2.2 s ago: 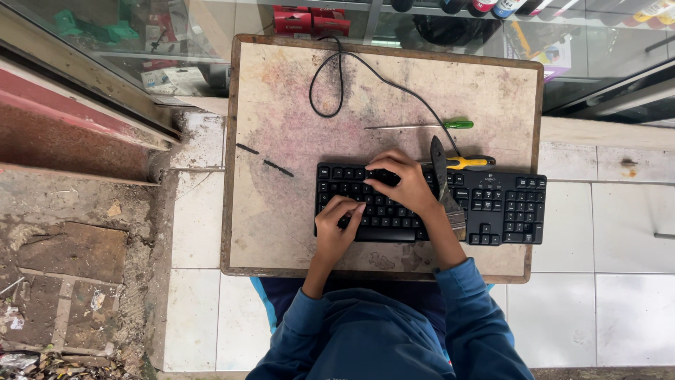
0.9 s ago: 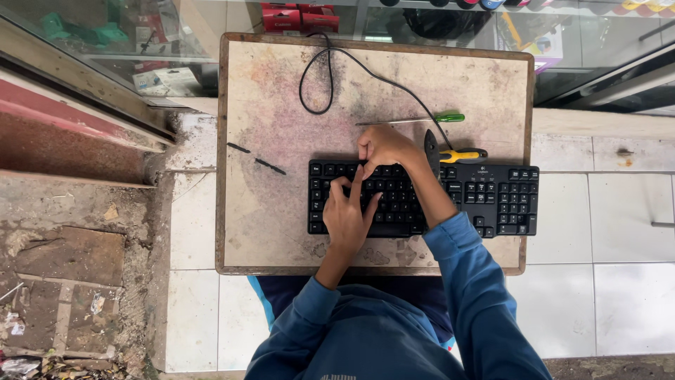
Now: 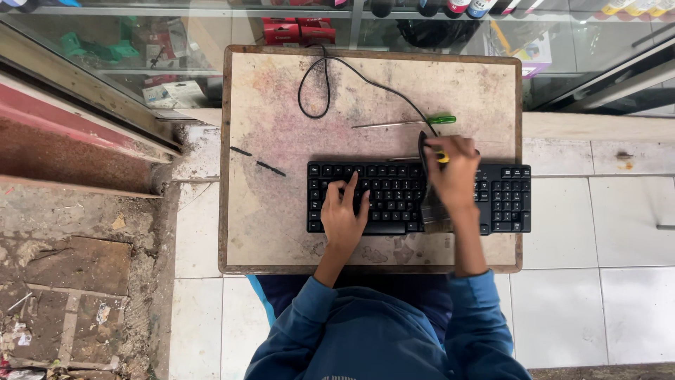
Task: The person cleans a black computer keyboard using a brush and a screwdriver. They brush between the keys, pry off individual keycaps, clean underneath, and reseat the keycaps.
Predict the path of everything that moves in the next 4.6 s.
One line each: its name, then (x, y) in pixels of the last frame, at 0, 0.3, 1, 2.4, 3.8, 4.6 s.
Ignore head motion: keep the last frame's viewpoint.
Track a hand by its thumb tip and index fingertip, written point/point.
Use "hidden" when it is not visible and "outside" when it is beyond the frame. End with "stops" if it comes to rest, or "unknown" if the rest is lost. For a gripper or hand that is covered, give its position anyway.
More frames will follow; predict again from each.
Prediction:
yellow and black screwdriver: (439, 157) (439, 156) (415, 159) (350, 200) (390, 169) (388, 157)
small black keycap: (314, 170) (314, 170) (314, 170) (314, 170) (314, 175) (285, 178)
left hand: (366, 191)/(357, 175) (365, 191)/(357, 176) (343, 197)/(344, 184) (310, 181)/(306, 165) (319, 177)/(313, 168) (285, 179)/(282, 174)
right hand: (428, 151)/(427, 145) (444, 161)/(442, 149) (412, 172)/(423, 162) (356, 208)/(352, 195) (397, 189)/(403, 166) (419, 200)/(443, 182)

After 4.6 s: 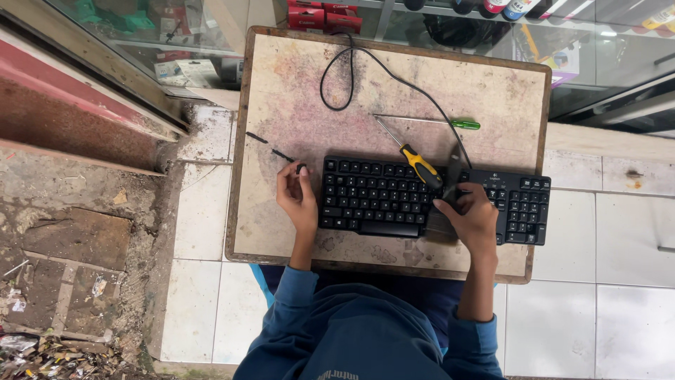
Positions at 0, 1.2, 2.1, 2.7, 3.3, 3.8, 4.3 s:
paintbrush with dark handle: (449, 195) (352, 139) (349, 146) (378, 155) (371, 163) (356, 172) (366, 167)
small black keycap: (301, 169) (310, 166) (312, 165) (310, 163) (318, 166) (319, 169) (319, 173)
left hand: (302, 170)/(299, 165) (310, 167)/(310, 159) (310, 168)/(309, 159) (315, 169)/(303, 156) (319, 172)/(311, 158) stops
right hand: (435, 203)/(460, 187) (358, 128)/(358, 133) (349, 147)/(353, 147) (402, 152)/(383, 150) (350, 165)/(358, 183) (337, 168)/(340, 157) (341, 167)/(338, 172)

